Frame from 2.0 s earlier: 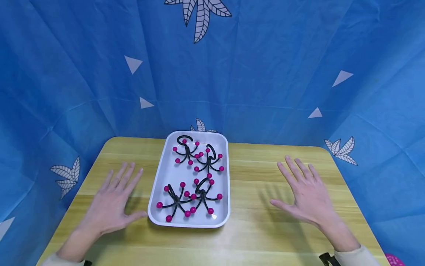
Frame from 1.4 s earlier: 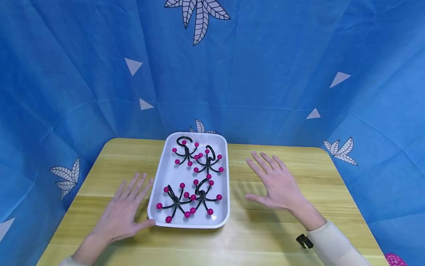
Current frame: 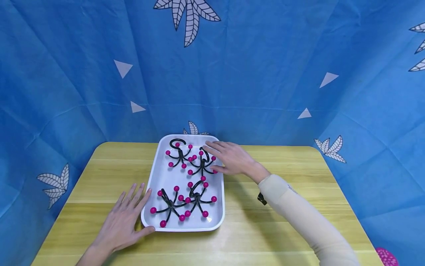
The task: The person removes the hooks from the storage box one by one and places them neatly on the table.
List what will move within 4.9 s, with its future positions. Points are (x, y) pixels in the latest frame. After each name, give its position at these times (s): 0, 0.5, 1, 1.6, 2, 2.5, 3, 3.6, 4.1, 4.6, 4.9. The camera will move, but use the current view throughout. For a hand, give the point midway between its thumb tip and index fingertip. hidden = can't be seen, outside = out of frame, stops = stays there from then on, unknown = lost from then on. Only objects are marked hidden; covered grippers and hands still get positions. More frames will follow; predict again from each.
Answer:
black multi-prong hook with pink balls: (203, 164) (203, 164) (203, 164) (202, 164) (203, 164) (204, 161) (208, 153) (224, 147) (238, 148) (242, 154) (243, 157)
right hand: (208, 157) (206, 155) (204, 155) (205, 153) (206, 153) (206, 149) (213, 143) (230, 136) (243, 136) (246, 141) (247, 143)

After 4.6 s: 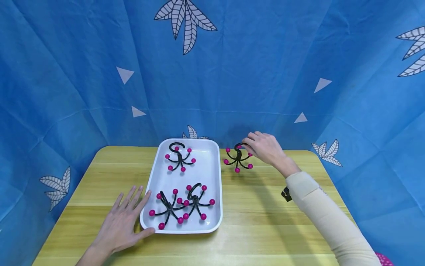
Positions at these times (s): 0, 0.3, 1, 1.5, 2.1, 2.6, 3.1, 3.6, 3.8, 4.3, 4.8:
right hand: (244, 144) (245, 146) (243, 147) (242, 147) (230, 145) (212, 144) (198, 145) (188, 144) (185, 144) (180, 145) (180, 145)

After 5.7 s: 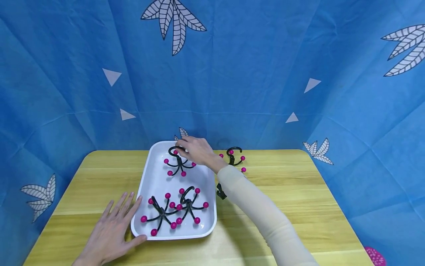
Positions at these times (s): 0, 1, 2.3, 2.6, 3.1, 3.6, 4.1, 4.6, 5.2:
black multi-prong hook with pink balls: (180, 162) (191, 160) (230, 166) (240, 167) (255, 168) (262, 167) stops
right hand: (179, 148) (192, 147) (235, 151) (246, 152) (261, 154) (269, 152) stops

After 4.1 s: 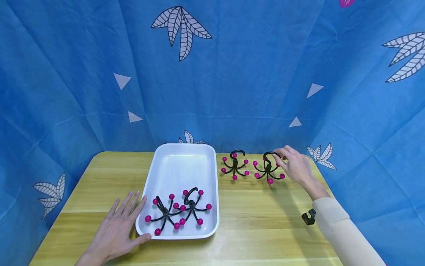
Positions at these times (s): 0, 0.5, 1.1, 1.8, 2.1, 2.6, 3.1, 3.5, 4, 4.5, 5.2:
right hand: (274, 155) (272, 154) (272, 153) (272, 153) (272, 152) (266, 151) (250, 157) (235, 166) (215, 179) (200, 188) (193, 192)

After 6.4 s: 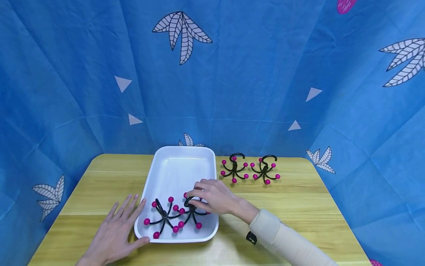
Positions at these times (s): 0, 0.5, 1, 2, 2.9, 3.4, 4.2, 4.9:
black multi-prong hook with pink balls: (192, 210) (195, 212) (195, 209) (204, 198) (226, 196) (234, 201) (239, 202) (238, 202)
right hand: (190, 199) (191, 203) (194, 200) (208, 189) (231, 186) (238, 190) (243, 192) (242, 191)

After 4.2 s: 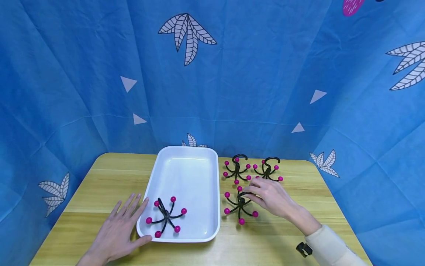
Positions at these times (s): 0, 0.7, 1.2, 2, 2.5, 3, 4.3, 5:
right hand: (246, 194) (244, 193) (243, 192) (226, 192) (206, 199) (191, 203) (163, 209) (163, 209)

